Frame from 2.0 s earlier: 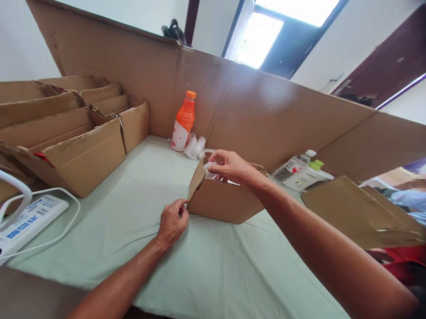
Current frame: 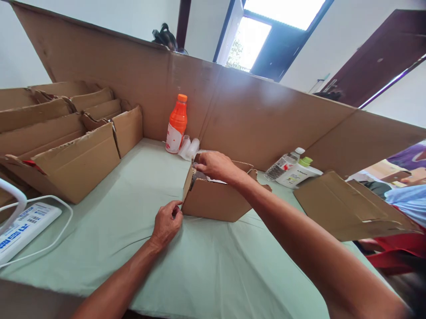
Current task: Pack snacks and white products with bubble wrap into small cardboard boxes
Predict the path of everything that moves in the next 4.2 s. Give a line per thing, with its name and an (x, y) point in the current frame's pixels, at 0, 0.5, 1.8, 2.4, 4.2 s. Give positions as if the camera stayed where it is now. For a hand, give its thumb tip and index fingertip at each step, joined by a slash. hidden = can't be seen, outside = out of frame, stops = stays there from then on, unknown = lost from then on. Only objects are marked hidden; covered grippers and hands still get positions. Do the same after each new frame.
small cardboard box with white product: (216, 191) (220, 190) (151, 153) (144, 135) (133, 138)
cardboard box with purple-edged white packs: (349, 208) (349, 208) (349, 208) hidden (368, 219)
left hand: (178, 211)/(183, 204) (184, 211)/(180, 188) (149, 185)/(136, 172) (147, 170)/(141, 160) outside/(258, 305)
right hand: (197, 165)/(201, 167) (247, 213)/(252, 201) (148, 187)/(160, 163) (145, 162)/(148, 160) (356, 211)/(350, 208)

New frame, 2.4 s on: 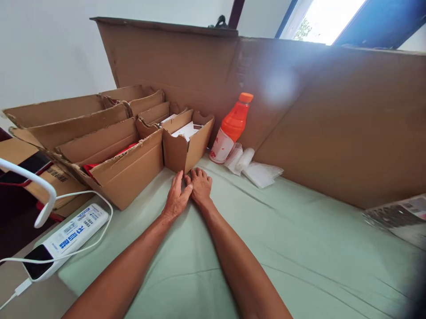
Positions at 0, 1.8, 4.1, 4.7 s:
cardboard box with purple-edged white packs: hidden outside hidden (294, 257)
large bubble wrap sheet: (263, 174) (263, 174) (265, 178) outside
left hand: (190, 185)/(184, 172) outside unknown
right hand: (187, 174)/(190, 171) outside (271, 180)/(271, 179) outside

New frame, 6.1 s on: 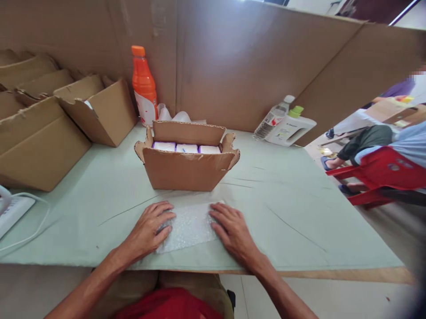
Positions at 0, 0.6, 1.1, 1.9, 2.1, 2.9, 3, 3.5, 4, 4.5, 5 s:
cardboard box with purple-edged white packs: (186, 159) (186, 159) (186, 159) (186, 159) (186, 159) (194, 158) (190, 155) (67, 158) (52, 147) stops
large bubble wrap sheet: (190, 227) (208, 228) (212, 234) (189, 151) (189, 152) (36, 138) stops
left hand: (168, 225)/(177, 217) (178, 224)/(184, 218) (174, 222)/(187, 224) unknown
right hand: (212, 223)/(205, 215) (230, 215)/(230, 214) (240, 228)/(231, 214) (216, 147)/(207, 150) (219, 142)/(210, 141) (216, 184)/(217, 176) (207, 179)/(209, 175) (123, 161)/(120, 146) (110, 189)/(108, 177) (151, 257)/(142, 232) (151, 267)/(146, 238)

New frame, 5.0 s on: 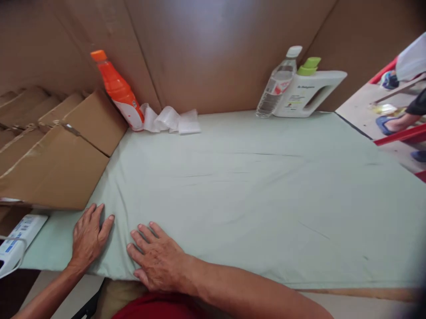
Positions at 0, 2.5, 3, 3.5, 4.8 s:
large bubble wrap sheet: (25, 164) (25, 164) (25, 164) (25, 164) (105, 93)
left hand: (109, 214)/(103, 206) (135, 175)/(139, 171) (135, 175)/(139, 171) unknown

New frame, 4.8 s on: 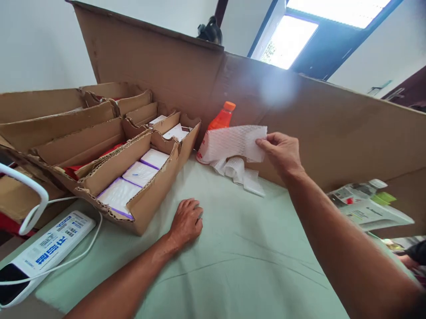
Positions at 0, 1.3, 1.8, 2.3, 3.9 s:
small folded bubble wrap piece: hidden hidden (166, 133) (239, 144) hidden

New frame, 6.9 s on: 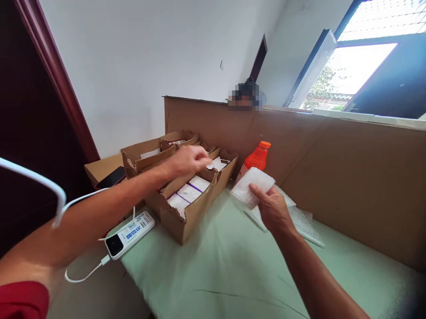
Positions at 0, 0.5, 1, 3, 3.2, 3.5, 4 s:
small bubble wrap piece: (253, 187) (265, 202) (265, 202) (265, 202) (265, 202) (265, 202) hidden
small bubble wrap piece: (150, 153) (160, 153) (161, 132) (287, 202) (292, 206) (303, 212) hidden
small curled bubble wrap piece: (176, 143) hidden hidden (189, 141) (194, 128) (272, 146) (349, 222)
left hand: (208, 161)/(207, 164) (155, 160)/(156, 160) (158, 138)/(157, 138) (190, 141)/(185, 139) (189, 136)/(187, 133) (249, 158)/(248, 152) (334, 225)/(331, 221)
right hand: (250, 180)/(250, 177) (272, 216)/(275, 206) (282, 221)/(280, 215) (281, 213)/(285, 209) (281, 214)/(287, 209) (286, 223)/(293, 214) (294, 257)/(295, 244)

